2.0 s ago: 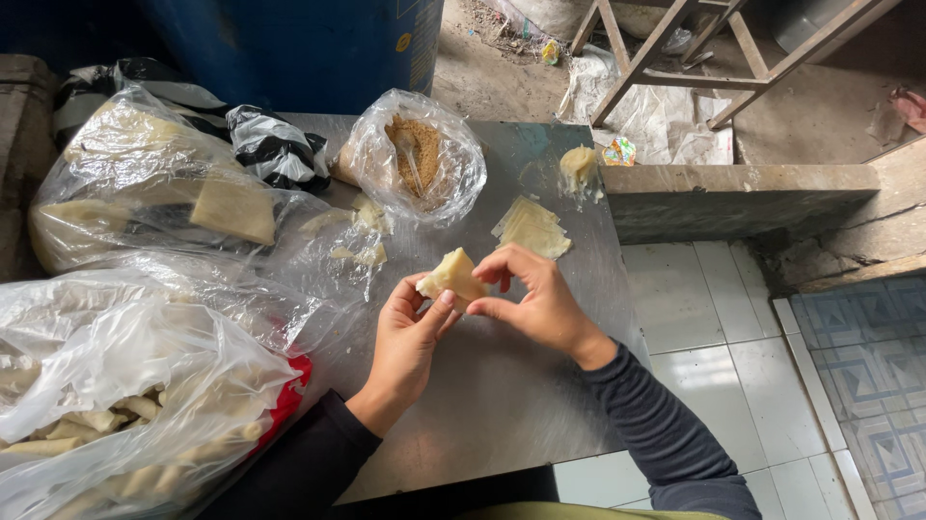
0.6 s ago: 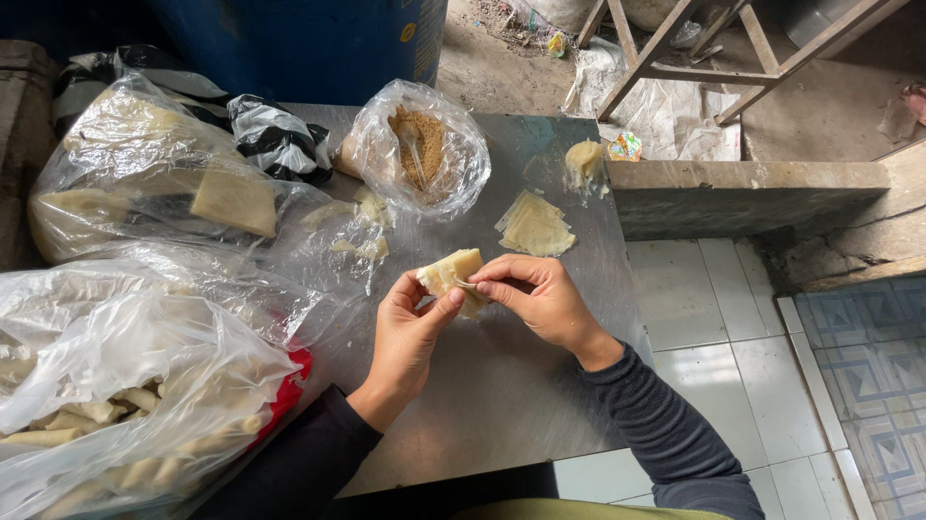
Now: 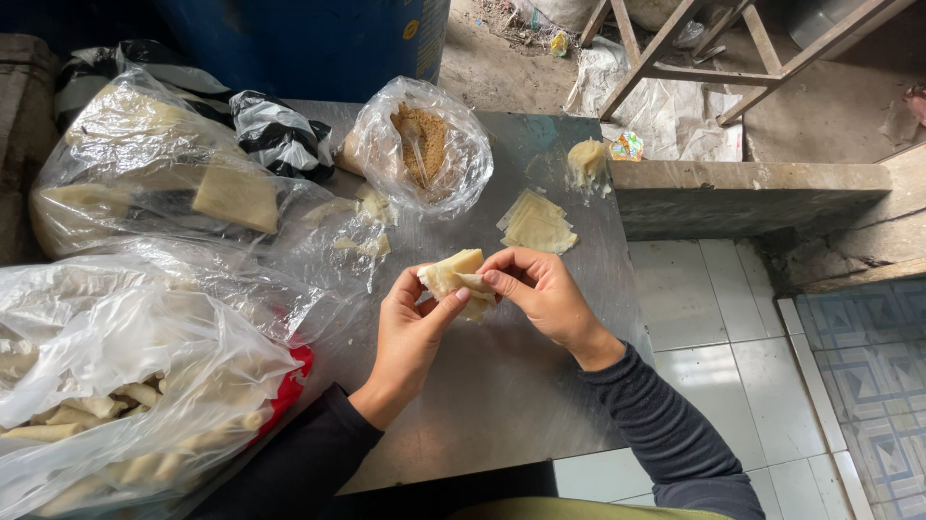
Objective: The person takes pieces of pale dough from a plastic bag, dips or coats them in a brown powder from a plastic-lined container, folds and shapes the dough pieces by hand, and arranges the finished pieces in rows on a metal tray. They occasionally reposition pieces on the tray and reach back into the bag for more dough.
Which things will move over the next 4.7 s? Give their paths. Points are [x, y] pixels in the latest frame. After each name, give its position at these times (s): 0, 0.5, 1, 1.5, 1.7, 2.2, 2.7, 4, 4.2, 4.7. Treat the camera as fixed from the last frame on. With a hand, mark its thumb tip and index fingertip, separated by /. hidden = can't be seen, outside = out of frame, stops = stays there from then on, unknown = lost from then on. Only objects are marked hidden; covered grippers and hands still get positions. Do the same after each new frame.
thin dough wrapper: [476, 283] [476, 273] [585, 198] [542, 226] [540, 224] [545, 223] hidden hidden hidden hidden
thin dough wrapper: hidden hidden hidden hidden hidden hidden [518, 243] [547, 234] stops
left hand: [460, 291]/[450, 271] [464, 295]/[451, 276] [441, 281]/[435, 267] [446, 284]/[437, 268] [446, 284]/[440, 267] [463, 293]/[452, 273] [457, 290]/[448, 273] [470, 301]/[458, 272] [473, 304]/[462, 269] [462, 296]/[459, 266]
right hand: [491, 276]/[482, 277] [483, 296]/[480, 277] [587, 202]/[585, 198] [538, 252]/[536, 243] [537, 251]/[534, 242] [501, 294]/[506, 260] [539, 235]/[531, 233] [495, 312]/[500, 279] [492, 303]/[491, 285] [490, 311]/[481, 288]

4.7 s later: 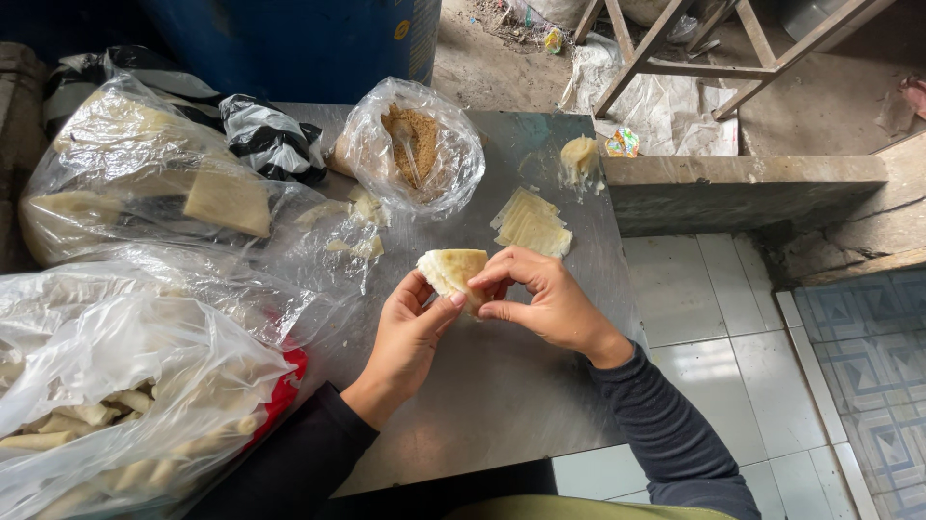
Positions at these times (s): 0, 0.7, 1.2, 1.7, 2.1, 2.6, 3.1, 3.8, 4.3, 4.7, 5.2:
stack of pale dough wrappers: [453, 273] [455, 273] [447, 282] [454, 295] [455, 287] [462, 288] [460, 288] [445, 287] stops
thin dough wrapper: hidden hidden [475, 290] [535, 223] [536, 239] [541, 249] stops
left hand: [456, 295]/[453, 266] [460, 294]/[456, 266] [459, 293]/[450, 271] [440, 285]/[443, 282] [434, 282]/[436, 276] [439, 283]/[445, 276] [474, 309]/[462, 278] [457, 302]/[446, 278] [458, 299]/[445, 281] [456, 299]/[445, 278] [452, 299]/[438, 284]
right hand: [484, 311]/[475, 288] [485, 294]/[476, 283] [488, 282]/[478, 265] [544, 221]/[539, 215] [547, 256]/[542, 248] [517, 277]/[526, 253] [494, 299]/[488, 294] [468, 327]/[468, 292] [466, 304]/[465, 291] [466, 297]/[464, 283] [474, 285]/[463, 283]

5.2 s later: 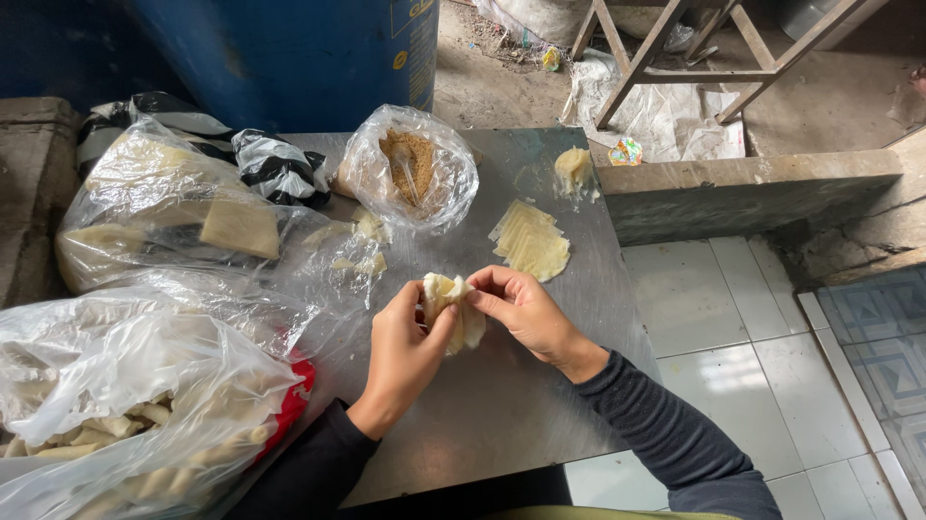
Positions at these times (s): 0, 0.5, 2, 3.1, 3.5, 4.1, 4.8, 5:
stack of pale dough wrappers: [446, 305] [442, 288] [456, 302] [450, 298] [451, 299] [460, 299] stops
thin dough wrapper: [467, 313] [563, 216] [547, 255] hidden hidden hidden hidden hidden
thin dough wrapper: hidden hidden [479, 291] [536, 264] [536, 265] [548, 256] hidden hidden
thin dough wrapper: hidden hidden hidden hidden hidden hidden [539, 242] [544, 265]
left hand: [451, 310]/[438, 296] [424, 288]/[428, 277] [459, 303]/[456, 291] [440, 295]/[439, 285] [441, 295]/[442, 285] [455, 303]/[456, 293] [449, 299]/[453, 290] [445, 297]/[449, 289]
right hand: [473, 295]/[463, 293] [562, 225]/[560, 221] [486, 293]/[476, 292] [554, 272]/[546, 264] [549, 282]/[546, 275] [486, 327]/[494, 298] [550, 234]/[550, 230] [555, 267]/[553, 261]

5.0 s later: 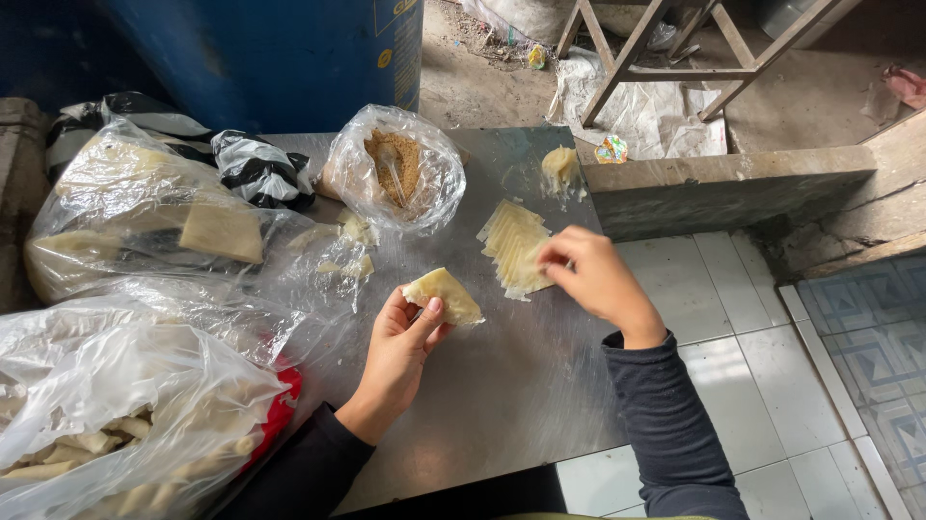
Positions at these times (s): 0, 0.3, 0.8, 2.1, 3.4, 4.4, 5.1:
thin dough wrapper: [532, 266] [532, 271] [562, 225] [543, 266] [543, 266] hidden hidden
left hand: [434, 300]/[438, 291] [435, 300]/[439, 291] [435, 299]/[439, 291] [457, 315]/[457, 297] [455, 313]/[448, 297] [431, 299]/[433, 290] [455, 316]/[455, 299]
right hand: [543, 267]/[541, 261] [537, 291]/[539, 282] [575, 222]/[576, 217] [479, 334]/[487, 304] [467, 325]/[467, 291] [545, 301]/[539, 293] [476, 303]/[467, 299]

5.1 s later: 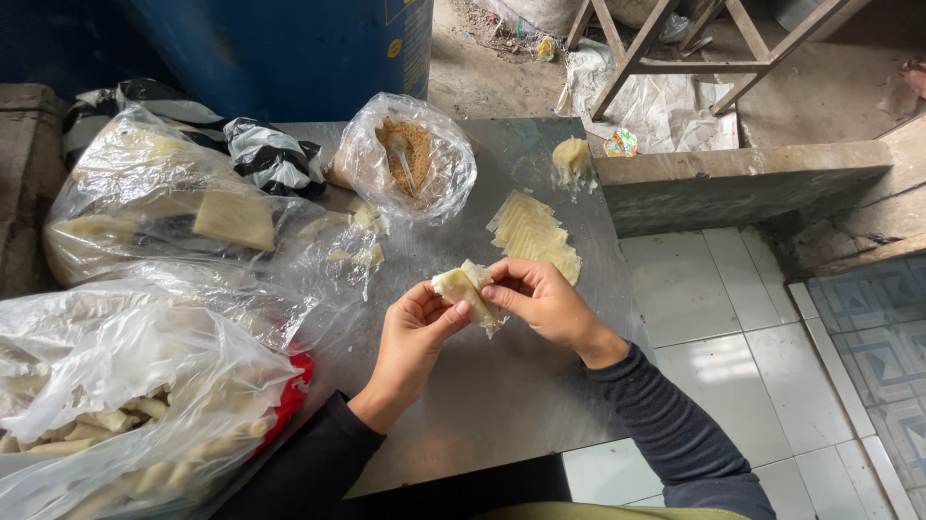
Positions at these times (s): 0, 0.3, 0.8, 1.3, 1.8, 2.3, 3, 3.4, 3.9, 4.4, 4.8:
stack of pale dough wrappers: [462, 292] [457, 291] [460, 297] [455, 290] [440, 276] [444, 280] [468, 290] [471, 294] [452, 285] [457, 288] [471, 290]
thin dough wrapper: [480, 285] [475, 294] [469, 296] [483, 275] [568, 220] [547, 278] [560, 265] [560, 265] hidden hidden hidden
thin dough wrapper: hidden hidden hidden hidden hidden hidden hidden [496, 287] [556, 280] [555, 282] [564, 269]
left hand: [465, 304]/[465, 288] [471, 307]/[462, 286] [474, 312]/[462, 289] [448, 296]/[453, 282] [427, 285]/[429, 266] [433, 287]/[435, 268] [467, 311]/[468, 296] [456, 299]/[467, 294] [438, 286]/[443, 285] [442, 290]/[448, 287] [474, 315]/[471, 289]
right hand: [486, 292]/[476, 288] [486, 299]/[480, 294] [478, 301]/[473, 301] [499, 266]/[488, 266] [574, 216]/[565, 210] [553, 288]/[552, 281] [478, 340]/[489, 294] [502, 281]/[493, 281] [563, 286]/[560, 278] [557, 299]/[556, 288] [488, 331]/[492, 301]

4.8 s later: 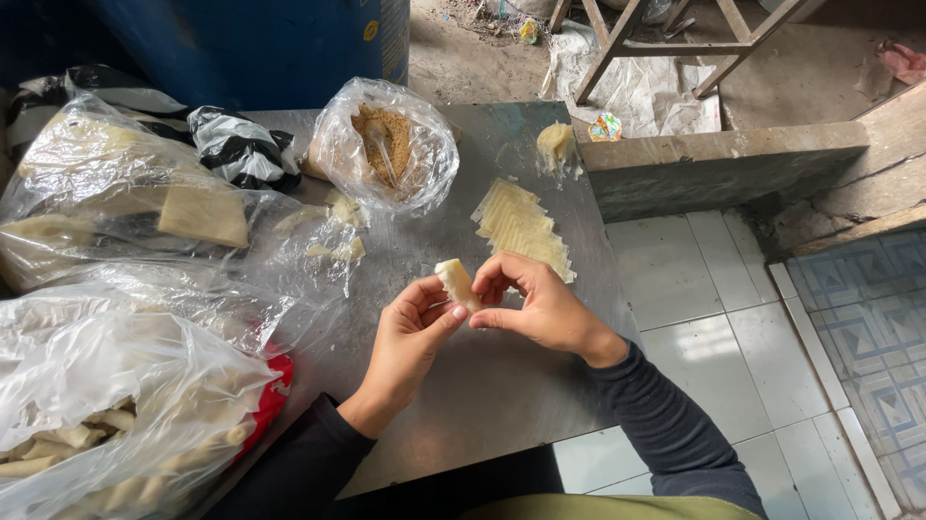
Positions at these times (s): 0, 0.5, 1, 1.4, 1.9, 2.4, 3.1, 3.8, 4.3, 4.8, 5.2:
stack of pale dough wrappers: [456, 283] [453, 282] [453, 284] [453, 278] [443, 277] [430, 276] [434, 275] [449, 283] [450, 280] [434, 279] [436, 281]
thin dough wrapper: hidden hidden [469, 290] [473, 266] [494, 262] [552, 280] [538, 293] [555, 281] hidden hidden hidden
thin dough wrapper: hidden hidden hidden hidden hidden hidden hidden hidden [502, 272] [546, 298] [545, 300]
left hand: [460, 309]/[456, 282] [461, 309]/[458, 280] [452, 297]/[451, 277] [444, 294]/[447, 271] [429, 293]/[434, 267] [416, 287]/[420, 261] [434, 290]/[430, 264] [448, 298]/[443, 272] [430, 289]/[434, 266] [419, 287]/[423, 262] [423, 288]/[426, 264]
right hand: [475, 325]/[479, 294] [470, 311]/[475, 301] [480, 275]/[476, 269] [478, 267]/[469, 266] [513, 252]/[498, 246] [561, 293]/[544, 276] [519, 320]/[527, 287] [465, 292]/[458, 268] [527, 264]/[520, 259] [560, 310]/[551, 297] [564, 312]/[543, 304]

